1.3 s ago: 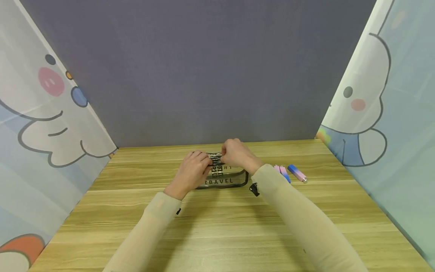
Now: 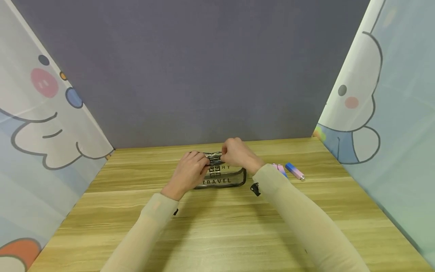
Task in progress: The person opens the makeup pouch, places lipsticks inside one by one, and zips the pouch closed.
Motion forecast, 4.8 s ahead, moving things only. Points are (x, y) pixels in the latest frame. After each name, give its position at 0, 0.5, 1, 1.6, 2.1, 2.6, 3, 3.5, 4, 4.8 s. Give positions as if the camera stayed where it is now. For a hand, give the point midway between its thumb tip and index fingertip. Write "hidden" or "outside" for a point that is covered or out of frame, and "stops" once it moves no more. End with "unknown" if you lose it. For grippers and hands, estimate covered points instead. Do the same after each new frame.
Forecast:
left hand: (207, 168) (206, 167) (206, 167) (206, 167) (205, 167) (206, 167) (206, 167) (209, 168) (219, 166) (224, 165)

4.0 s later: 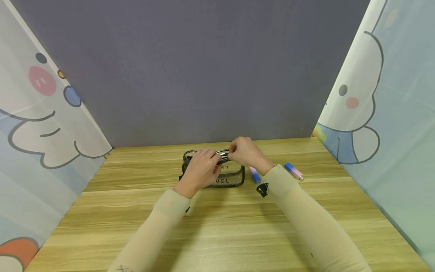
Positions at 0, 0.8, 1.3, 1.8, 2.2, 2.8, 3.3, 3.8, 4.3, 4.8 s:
right hand: (230, 158) (230, 158) (233, 157) (236, 157) (237, 156) (241, 156) (242, 157) (244, 158) stops

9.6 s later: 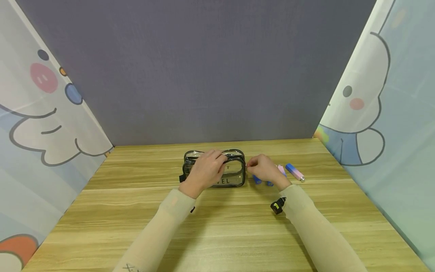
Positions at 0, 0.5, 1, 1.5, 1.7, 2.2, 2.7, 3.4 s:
left hand: (225, 165) (218, 166) (213, 167) (211, 168) stops

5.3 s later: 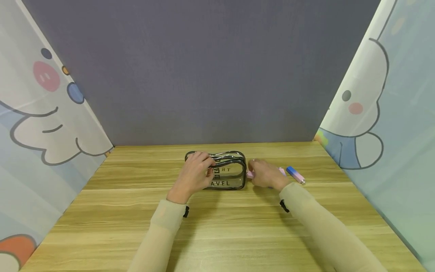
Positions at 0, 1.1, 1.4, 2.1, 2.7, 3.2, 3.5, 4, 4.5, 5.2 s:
pink and blue gradient lipstick: (253, 175) (256, 165) (256, 162) (249, 156) (244, 152) (240, 149) (237, 147) (231, 146) (225, 147) (220, 150)
right hand: (254, 179) (257, 169) (255, 166) (248, 158) (244, 155) (240, 153) (236, 151) (230, 148) (225, 149) (219, 152)

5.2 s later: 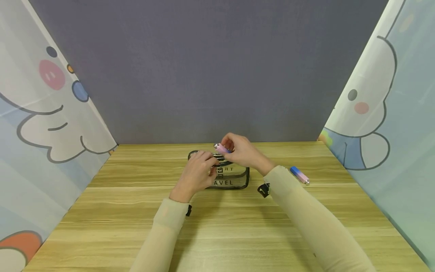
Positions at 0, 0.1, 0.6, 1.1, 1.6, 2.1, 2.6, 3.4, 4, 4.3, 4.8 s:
pink and blue gradient lipstick: (223, 149) (223, 149) (220, 152) (219, 155) (217, 161) (216, 182) stops
right hand: (223, 152) (222, 152) (221, 155) (220, 159) (220, 158) (223, 154) (230, 151) (246, 148) (252, 151) (254, 154) (257, 161)

